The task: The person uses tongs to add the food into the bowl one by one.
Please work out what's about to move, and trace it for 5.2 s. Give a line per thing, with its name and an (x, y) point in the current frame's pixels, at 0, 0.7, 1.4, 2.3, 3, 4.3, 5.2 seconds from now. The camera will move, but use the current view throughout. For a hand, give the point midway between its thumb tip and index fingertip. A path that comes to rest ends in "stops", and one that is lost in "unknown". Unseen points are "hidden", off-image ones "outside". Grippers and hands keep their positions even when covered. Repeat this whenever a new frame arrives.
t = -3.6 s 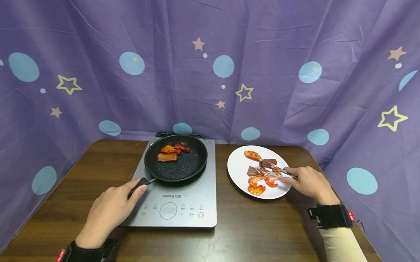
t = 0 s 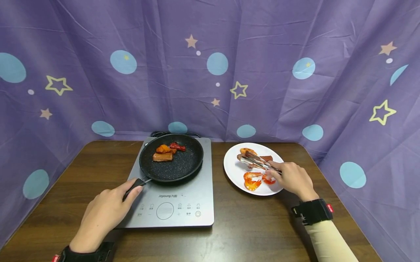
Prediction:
metal tongs: (261, 163) (255, 158) (225, 149) (197, 152) (195, 152) (215, 145) (263, 153)
marbled steak slice: (244, 158) (238, 152) (205, 145) (184, 155) stops
right hand: (262, 167) (256, 162) (227, 154) (203, 155) (198, 154) (218, 148) (260, 154)

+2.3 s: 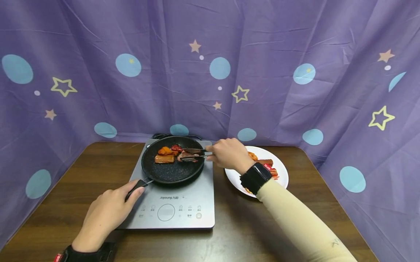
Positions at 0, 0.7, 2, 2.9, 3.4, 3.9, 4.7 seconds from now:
metal tongs: (199, 154) (197, 154) (217, 148) (264, 156) (268, 155) (267, 154) (264, 160)
right hand: (204, 157) (200, 156) (220, 150) (261, 157) (266, 159) (269, 162) (264, 165)

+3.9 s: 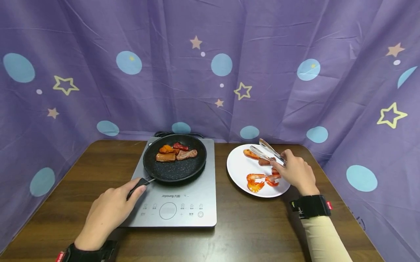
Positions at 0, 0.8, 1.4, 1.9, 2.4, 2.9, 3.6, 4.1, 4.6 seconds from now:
metal tongs: (270, 153) (266, 158) (264, 159) (263, 159) (262, 160) (261, 156) (229, 152) (203, 158) (182, 163)
orange glazed chicken wing: (251, 154) (251, 154) (251, 154) (250, 155) (249, 153) (247, 149) (211, 143) (181, 151) (162, 163)
right hand: (272, 160) (267, 163) (265, 163) (263, 164) (263, 165) (262, 163) (233, 159) (207, 162) (185, 165)

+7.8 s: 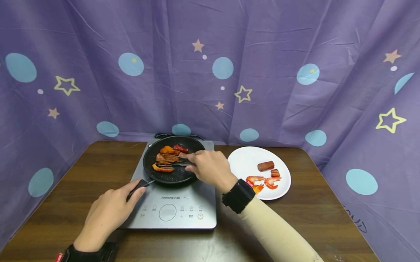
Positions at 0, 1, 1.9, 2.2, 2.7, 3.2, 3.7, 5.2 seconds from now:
metal tongs: (178, 162) (260, 153) (281, 162) (280, 162) (278, 162) (276, 163) (268, 158) (198, 160)
reddish-brown sausage piece: (266, 166) (266, 166) (266, 166) (264, 163) (264, 162) (262, 163) (253, 156) (185, 165)
right hand: (183, 165) (263, 156) (283, 164) (280, 164) (278, 165) (277, 165) (270, 160) (203, 161)

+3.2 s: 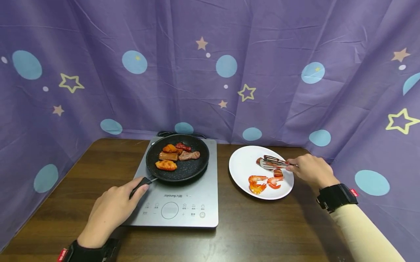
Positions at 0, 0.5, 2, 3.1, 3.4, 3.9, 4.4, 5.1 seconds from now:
metal tongs: (280, 163) (271, 158) (200, 158) (202, 156) (203, 156) (234, 147) (270, 154) (281, 172)
reddish-brown sausage piece: (264, 162) (256, 156) (187, 164) stops
right hand: (280, 165) (273, 160) (205, 159) (208, 157) (208, 155) (237, 149) (273, 156) (283, 174)

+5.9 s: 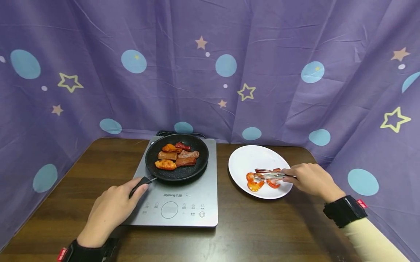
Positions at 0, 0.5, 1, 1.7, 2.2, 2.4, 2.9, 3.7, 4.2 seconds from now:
metal tongs: (274, 174) (274, 171) (276, 164) (280, 159) (245, 151) (225, 153) (194, 164) (181, 169) (176, 167)
red and white shrimp: (253, 176) (252, 171) (255, 162) (258, 156) (222, 150) (200, 154) (169, 170) (162, 172) (161, 173)
yellow-orange shrimp: (255, 186) (254, 182) (254, 171) (250, 167) stops
right hand: (278, 177) (280, 175) (283, 169) (286, 166) (254, 156) (234, 157) (202, 166) (187, 171) (183, 170)

